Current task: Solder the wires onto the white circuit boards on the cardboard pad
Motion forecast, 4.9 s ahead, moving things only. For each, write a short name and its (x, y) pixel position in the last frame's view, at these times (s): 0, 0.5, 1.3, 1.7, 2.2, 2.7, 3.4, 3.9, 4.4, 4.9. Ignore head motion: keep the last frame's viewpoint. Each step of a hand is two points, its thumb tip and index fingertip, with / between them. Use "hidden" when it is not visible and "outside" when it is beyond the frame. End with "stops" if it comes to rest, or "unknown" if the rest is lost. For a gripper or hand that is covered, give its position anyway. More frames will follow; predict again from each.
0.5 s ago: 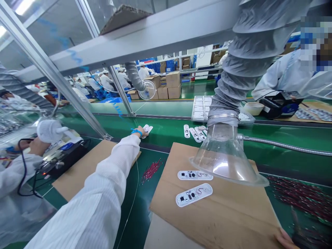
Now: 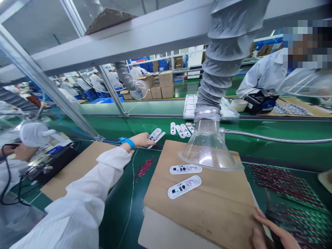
black soldering iron: hidden outside (260, 234) outside (245, 247) outside (236, 244) outside outside outside
thin solder wire: (133, 169) (138, 216) (156, 170) (153, 185) (176, 202) (159, 185) (179, 197) (210, 229) (180, 180) (177, 183)
brown cardboard pad: hidden (197, 190) (194, 190) (196, 203) (202, 205) (200, 207) (196, 208) stops
white oval circuit board: (155, 134) (182, 163) (189, 189) (189, 189) (184, 197) (180, 200) stops
white oval circuit board: (159, 138) (185, 171) (191, 204) stops
white oval circuit board: (185, 187) (185, 187) (227, 208) (240, 224) (218, 208) (217, 217) (216, 210) (213, 210) (214, 213) (214, 213)
left hand: (155, 144)/(150, 141) (178, 168)/(175, 164) (162, 170)/(156, 170) (157, 185)/(154, 181) (181, 203)/(179, 196) (161, 186)/(160, 181) (180, 199)/(176, 206) (212, 231)/(209, 239) (181, 183)/(178, 184) (176, 182)/(174, 185)

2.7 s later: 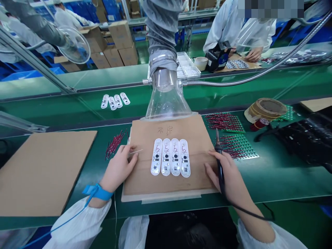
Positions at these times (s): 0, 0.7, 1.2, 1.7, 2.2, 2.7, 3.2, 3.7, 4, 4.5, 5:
black soldering iron: (220, 167) (196, 168) (195, 170) (218, 166) (229, 166) (225, 168) (228, 168) (219, 166) (218, 167) (222, 166) (211, 165)
thin solder wire: (135, 152) (152, 155) (178, 166) (152, 141) (149, 145) (152, 145) (151, 145) (151, 145) (153, 146) (148, 140) (148, 142)
left hand: (136, 152)/(135, 149) (153, 156)/(152, 162) (179, 167)/(178, 172) (153, 143)/(151, 145) (149, 144)/(147, 147) (150, 145)/(147, 148) (149, 144)/(147, 147) (150, 144)/(148, 148) (152, 146)/(149, 149) (146, 140)/(144, 142) (148, 142)/(147, 143)
right hand: (207, 163)/(208, 153) (183, 165)/(183, 155) (185, 167)/(183, 167) (201, 159)/(202, 154) (217, 159)/(215, 157) (208, 161)/(207, 160) (217, 160)/(215, 160) (206, 159)/(205, 159) (205, 159)/(204, 159) (210, 157)/(209, 159) (198, 159)/(197, 158)

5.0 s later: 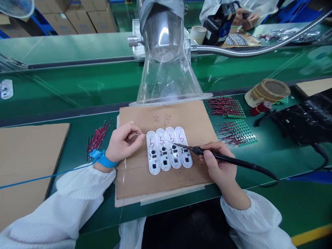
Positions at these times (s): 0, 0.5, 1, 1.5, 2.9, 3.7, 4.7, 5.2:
black soldering iron: (218, 156) (221, 156) (215, 158) (211, 160) (204, 159) (196, 163) (192, 165) (190, 164)
thin solder wire: (143, 135) (142, 134) (144, 136) (140, 134) (143, 136) (137, 135) stops
left hand: (142, 135)/(141, 137) (141, 134)/(139, 137) (143, 135)/(142, 138) (139, 133)/(136, 135) (141, 136)/(138, 138) (135, 134)/(132, 136) stops
right hand: (203, 151)/(201, 150) (205, 151)/(204, 150) (198, 153)/(196, 151) (196, 153)/(194, 151) (185, 156)/(185, 153) (181, 158)/(179, 154) (176, 162)/(175, 155) (174, 162)/(174, 156)

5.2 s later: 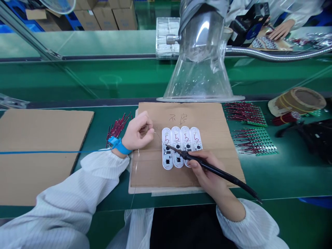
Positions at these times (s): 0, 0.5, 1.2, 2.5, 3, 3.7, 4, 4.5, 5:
black soldering iron: (206, 165) (241, 169) (213, 159) (252, 169) (251, 174) (248, 174) (250, 173) (246, 172) (249, 171)
thin solder wire: (155, 132) (155, 134) (160, 131) (165, 136) stops
white oval circuit board: (167, 148) (167, 148) (165, 137) stops
white oval circuit board: (177, 146) (177, 146) (175, 135) stops
white oval circuit board: (187, 145) (187, 145) (184, 135) stops
white oval circuit board: (197, 143) (197, 143) (195, 136) stops
left hand: (153, 129)/(150, 131) (156, 133)/(152, 134) (160, 133)/(160, 133) (165, 136)/(165, 137) stops
right hand: (189, 161)/(189, 155) (224, 159)/(220, 150) (199, 153)/(199, 145) (233, 164)/(235, 155) (229, 166)/(229, 162) (226, 165)/(226, 161) (229, 165)/(227, 159) (225, 166)/(223, 160) (229, 166)/(225, 160)

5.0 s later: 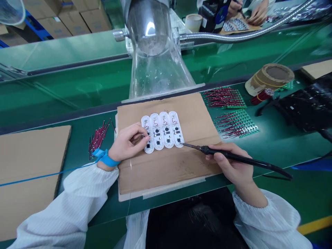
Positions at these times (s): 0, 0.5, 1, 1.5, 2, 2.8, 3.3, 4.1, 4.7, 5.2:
black soldering iron: (229, 155) (229, 156) (231, 157) (220, 158) (218, 159) (214, 159) (214, 157) (207, 158) stops
right hand: (212, 153)/(208, 148) (212, 150)/(208, 148) (215, 149)/(210, 147) (201, 154)/(198, 150) (199, 156)/(196, 150) (196, 159)/(193, 150) (196, 159)/(193, 150) (191, 154)/(187, 150) (190, 155)/(187, 150) (189, 156)/(186, 149)

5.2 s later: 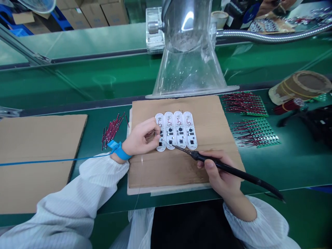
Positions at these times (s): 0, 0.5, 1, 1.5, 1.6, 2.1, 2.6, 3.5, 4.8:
black soldering iron: (221, 165) (220, 166) (221, 165) (212, 172) (210, 172) (209, 172) (207, 175) (205, 173) (253, 170)
thin solder wire: (158, 136) (158, 136) (153, 135) (152, 136) (151, 136) (151, 136) (152, 137) (152, 137) hidden
brown cardboard pad: (181, 142) (181, 142) (181, 142) (181, 142) (181, 142) (181, 142) (181, 142) (181, 142) (181, 149)
left hand: (159, 136)/(158, 138) (159, 136)/(157, 139) (153, 136)/(150, 136) (151, 136)/(149, 137) (151, 136)/(148, 137) (151, 138)/(148, 138) (151, 139)/(149, 139) (151, 141)/(148, 140) unknown
right hand: (202, 160)/(199, 153) (201, 162)/(197, 154) (199, 160)/(200, 150) (192, 162)/(192, 162) (191, 161)/(191, 161) (191, 162)/(191, 161) (188, 164)/(187, 162) (185, 166)/(186, 162) (236, 163)/(234, 157)

